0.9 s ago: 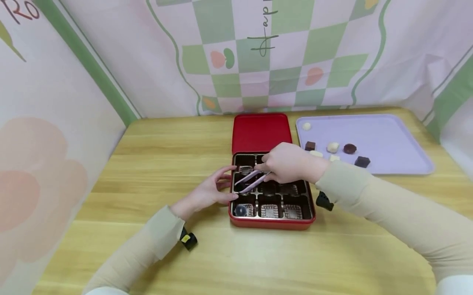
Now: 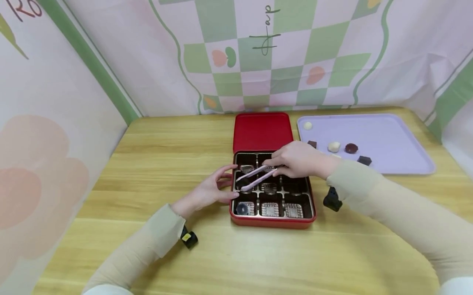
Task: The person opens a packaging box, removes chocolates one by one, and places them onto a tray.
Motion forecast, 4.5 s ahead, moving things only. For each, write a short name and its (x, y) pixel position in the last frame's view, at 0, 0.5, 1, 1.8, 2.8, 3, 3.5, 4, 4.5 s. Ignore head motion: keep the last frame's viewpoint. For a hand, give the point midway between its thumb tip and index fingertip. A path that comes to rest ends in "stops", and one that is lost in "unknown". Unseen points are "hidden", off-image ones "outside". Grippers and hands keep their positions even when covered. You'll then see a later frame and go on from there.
pink tongs: (258, 176) (272, 169) (292, 170) (349, 154) (393, 151) (391, 153) (399, 144) (380, 138) (341, 149)
dark teardrop-shaped chocolate: (242, 184) (253, 173) (272, 169) (328, 146) (373, 142) (371, 145) stops
right hand: (278, 170) (293, 166) (313, 168) (370, 158) (416, 158) (415, 158) (424, 151) (403, 146) (366, 154)

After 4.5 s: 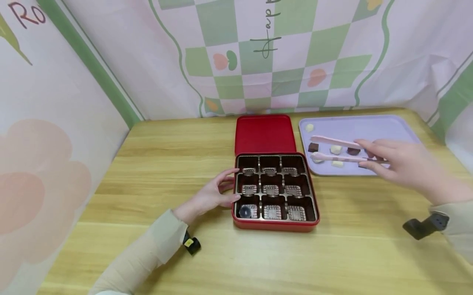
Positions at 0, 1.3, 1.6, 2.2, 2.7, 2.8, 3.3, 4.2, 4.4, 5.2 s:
pink tongs: (343, 151) (266, 197) (258, 201) (255, 202) (259, 200) (261, 199) (283, 183) (334, 170) (351, 164) (403, 157)
dark round chocolate: (245, 211) (245, 211) (245, 211) (244, 211) (245, 209) (247, 207) (264, 188) (313, 169) (330, 160) (381, 148)
right hand: (368, 155) (285, 192) (275, 196) (271, 198) (278, 193) (279, 193) (304, 179) (358, 172) (374, 169) (427, 160)

